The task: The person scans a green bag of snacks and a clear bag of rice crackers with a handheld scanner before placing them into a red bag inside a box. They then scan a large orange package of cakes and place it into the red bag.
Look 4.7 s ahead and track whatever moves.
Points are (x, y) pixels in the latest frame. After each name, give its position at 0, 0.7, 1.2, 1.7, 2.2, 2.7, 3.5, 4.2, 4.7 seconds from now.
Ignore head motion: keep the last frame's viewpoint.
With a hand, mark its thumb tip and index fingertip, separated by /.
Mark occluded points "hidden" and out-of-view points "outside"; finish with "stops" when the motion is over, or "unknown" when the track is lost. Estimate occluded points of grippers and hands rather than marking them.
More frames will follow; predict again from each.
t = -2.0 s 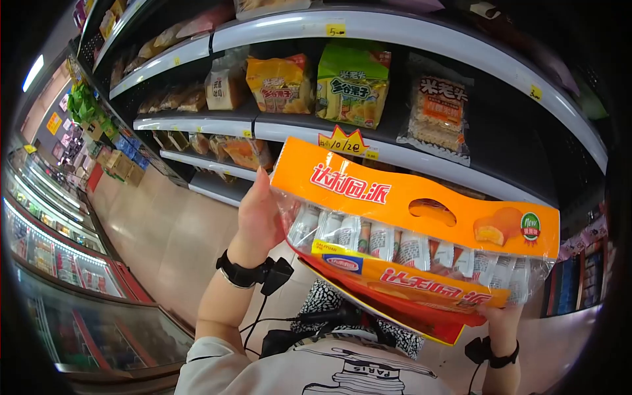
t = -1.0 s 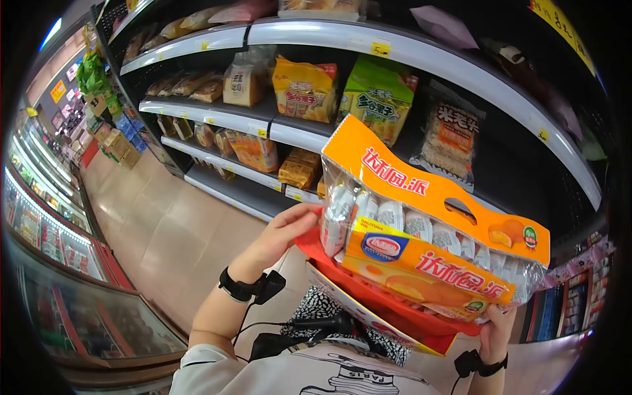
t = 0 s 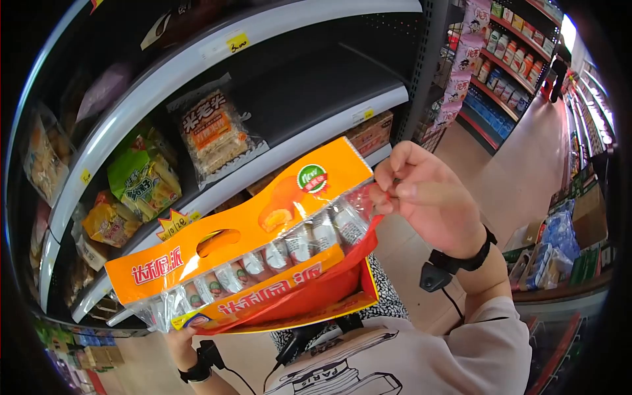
large orange cake package: (255, 252) (227, 281) (197, 290) (223, 282) (237, 303) (240, 286) (254, 281) (217, 304) (231, 275)
red plastic bag: (311, 291) (241, 310) (216, 329) (252, 329) (254, 331) (216, 297) (223, 285) (239, 276) (255, 258)
black handheld barcode scanner: (293, 346) (293, 346) (293, 346) (293, 346) (293, 346) (293, 346) (259, 345) (180, 341) (225, 317)
left hand: (191, 327)/(177, 299) (144, 315)/(153, 283) (179, 306)/(169, 287) (211, 291)/(203, 282) (209, 295)/(203, 292) (268, 358)/(266, 346) (265, 356)/(266, 352) (193, 366)/(191, 319) (240, 338)/(228, 308)
right hand: (408, 187)/(402, 169) (414, 181)/(391, 159) (339, 270)/(325, 219) (239, 295)/(193, 250) (247, 301)/(225, 277) (242, 267)/(241, 251) (266, 270)/(260, 250) (249, 344)/(241, 328) (259, 317)/(235, 303)

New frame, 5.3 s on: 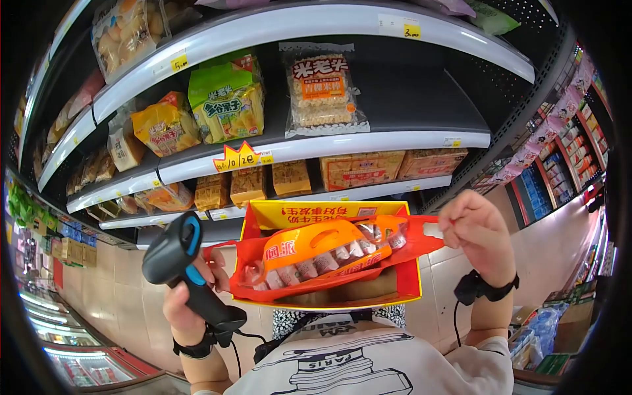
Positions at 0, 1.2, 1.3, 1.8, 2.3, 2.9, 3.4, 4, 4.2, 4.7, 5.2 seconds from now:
large orange cake package: (324, 252) (332, 238) (333, 237) (323, 239) (314, 246) (312, 257) (359, 193) (431, 94) (445, 94) (477, 102) (454, 114)
red plastic bag: (336, 276) (332, 268) (335, 267) (332, 265) (323, 268) (336, 283) (315, 244) (326, 196) (336, 191) (337, 190) (341, 205)
black handheld barcode scanner: (186, 267) (207, 243) (206, 242) (206, 231) (198, 232) (190, 252) (210, 262) (187, 240) (182, 235) (183, 250) (194, 248)
left hand: (184, 290)/(211, 278) (219, 273)/(247, 243) (219, 268)/(243, 237) (225, 254)/(242, 231) (217, 251)/(242, 228) (213, 274)/(236, 259) (228, 271)/(247, 263) (214, 244)/(235, 217) (211, 239)/(229, 208) (214, 260)/(227, 227) (214, 256)/(228, 223)
right hand: (460, 230)/(457, 216) (355, 221)/(354, 195) (356, 223)/(355, 197) (340, 223)/(337, 199) (325, 250)/(327, 233) (330, 244)/(328, 241) (398, 190)/(397, 180) (452, 122)/(445, 112) (468, 118)/(459, 104) (522, 85)/(505, 74) (496, 110)/(484, 107)

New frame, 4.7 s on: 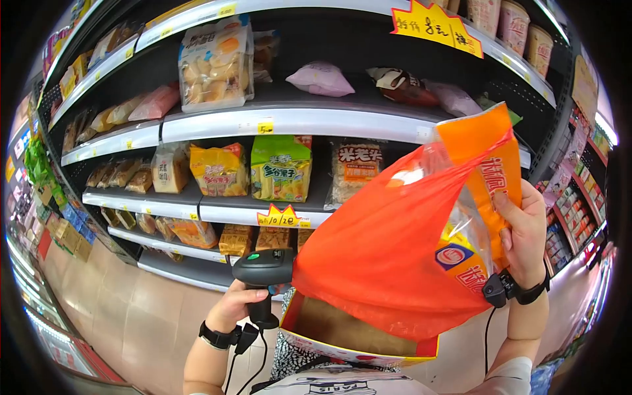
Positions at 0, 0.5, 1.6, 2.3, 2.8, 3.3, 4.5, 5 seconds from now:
large orange cake package: (472, 202) (458, 210) (424, 222) (422, 214) (434, 209) (459, 191) (436, 220) (428, 261)
red plastic bag: (385, 252) (382, 263) (398, 294) (419, 306) (420, 302) (377, 280) (398, 310) (425, 318)
black handheld barcode scanner: (263, 278) (260, 278) (277, 225) (321, 274) (316, 289) (274, 246) (241, 247) (361, 197)
left hand: (264, 295)/(277, 271) (262, 292)/(274, 268) (275, 220)/(302, 211) (327, 313)/(330, 223) (319, 317)/(325, 269) (266, 248)/(293, 238) (253, 255)/(253, 242) (359, 248)/(381, 191)
right hand: (500, 191)/(492, 184) (482, 207)/(476, 205) (459, 235)/(450, 237) (453, 220)/(446, 223) (472, 211)/(461, 208) (502, 200)/(490, 189) (488, 223)/(480, 219) (437, 219)/(431, 213)

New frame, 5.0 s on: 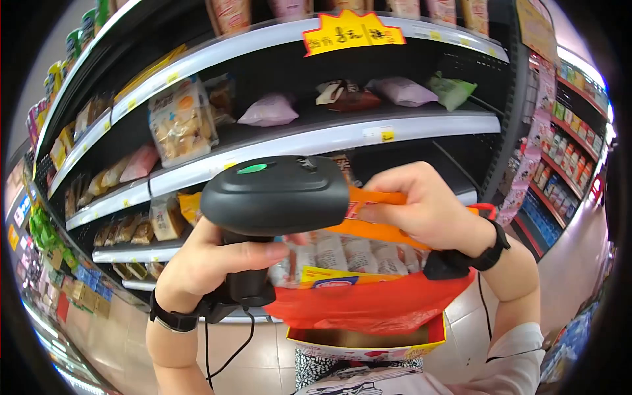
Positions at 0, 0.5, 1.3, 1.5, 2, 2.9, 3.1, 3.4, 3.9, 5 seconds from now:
large orange cake package: (355, 252) (358, 235) (321, 247) (320, 244) (324, 251) (353, 281) (357, 252) (327, 214) (326, 198) (371, 249)
red plastic bag: (365, 304) (410, 285) (397, 285) (384, 279) (362, 312) (434, 336) (399, 333) (397, 295) (360, 304) (371, 319)
black handheld barcode scanner: (269, 212) (236, 210) (194, 207) (198, 206) (190, 215) (185, 225) (166, 227) (149, 228) (152, 225) (267, 215)
left hand: (272, 250)/(289, 203) (243, 222)/(255, 188) (183, 200)/(197, 192) (186, 202)/(203, 198) (182, 208)/(195, 199) (166, 221)/(186, 213) (155, 227)/(173, 213) (136, 224)/(148, 205) (138, 215)/(148, 200) (267, 206)/(276, 202)
right hand: (365, 213)/(363, 209) (451, 211)/(445, 179) (465, 288)/(469, 289) (450, 292)/(448, 291) (435, 289)/(443, 284) (457, 256)/(444, 239) (444, 248)/(425, 242) (440, 254)/(434, 238) (409, 279)/(403, 255) (460, 266)/(432, 233)

